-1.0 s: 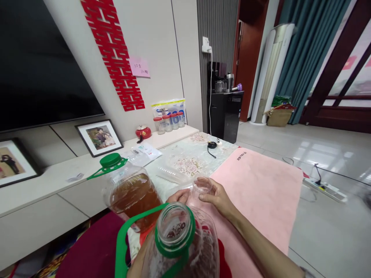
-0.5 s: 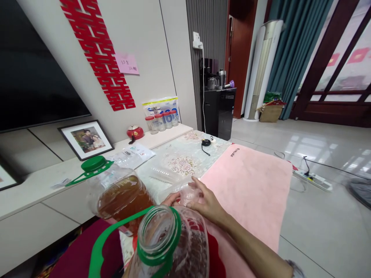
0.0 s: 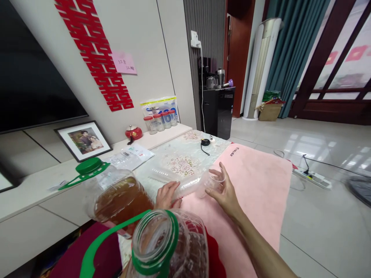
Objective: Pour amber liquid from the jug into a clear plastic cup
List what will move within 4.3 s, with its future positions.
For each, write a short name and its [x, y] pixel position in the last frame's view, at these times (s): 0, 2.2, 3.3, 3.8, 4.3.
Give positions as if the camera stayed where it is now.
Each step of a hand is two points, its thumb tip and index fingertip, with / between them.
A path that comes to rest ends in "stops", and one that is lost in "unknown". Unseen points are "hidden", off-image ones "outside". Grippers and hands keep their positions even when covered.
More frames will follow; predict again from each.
stack of clear plastic cups: [187, 187] [166, 194] hidden hidden [153, 183]
stack of clear plastic cups: [164, 175] [162, 172] [176, 172] stops
single clear plastic cup: [210, 183] [188, 194] stops
left hand: [176, 198]/[177, 184] [172, 212]/[164, 192] unknown
right hand: [205, 190]/[218, 164] [165, 175]/[166, 173] [177, 181]/[174, 174] [178, 180]/[174, 175] [195, 169]/[194, 166]

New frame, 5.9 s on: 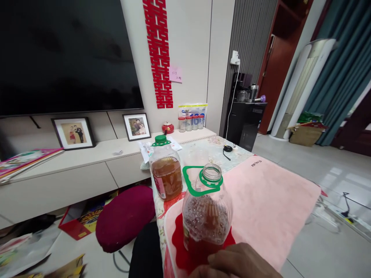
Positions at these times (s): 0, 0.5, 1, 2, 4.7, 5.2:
clear jug with green handle, partly filled with amber liquid: [207, 212] [207, 212] [207, 212] [206, 216] [244, 179] [244, 179]
green screw cap: [191, 200] [218, 166] [214, 170] [254, 150] stops

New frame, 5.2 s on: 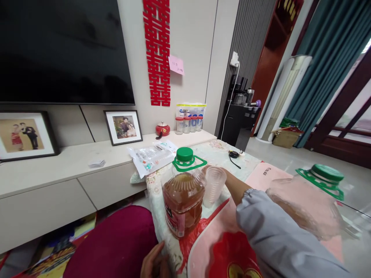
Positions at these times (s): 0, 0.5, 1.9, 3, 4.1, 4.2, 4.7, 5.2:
stack of clear plastic cups: hidden [221, 133] [219, 227] [216, 219] stops

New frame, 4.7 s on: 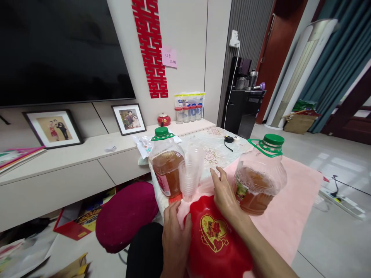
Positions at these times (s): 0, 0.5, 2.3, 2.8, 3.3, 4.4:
right hand: [222, 190]/[210, 170] [215, 191]/[198, 176] unknown

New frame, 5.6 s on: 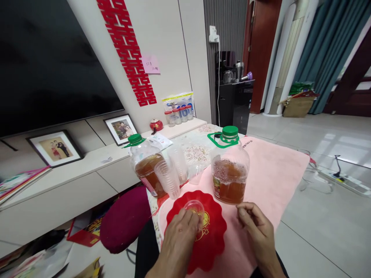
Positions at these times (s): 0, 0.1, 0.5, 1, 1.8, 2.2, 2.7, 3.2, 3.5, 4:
green screw cap: [230, 130] [230, 130] [230, 130] [227, 156] [219, 229] [164, 243] [160, 209] [165, 205] stops
right hand: [240, 207]/[237, 208] [250, 203]/[246, 202] [254, 131]/[254, 127] [220, 134]/[230, 132] [225, 232]/[221, 219] [199, 250]/[197, 250] [271, 190]/[270, 186] [244, 176]/[246, 154] [231, 189]/[238, 158] [231, 186]/[237, 159]

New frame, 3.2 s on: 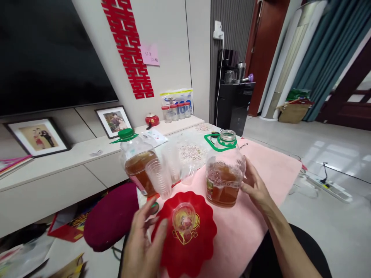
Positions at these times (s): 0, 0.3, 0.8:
right hand: [239, 180]/[242, 158] [224, 194]/[233, 161] [225, 190]/[232, 162]

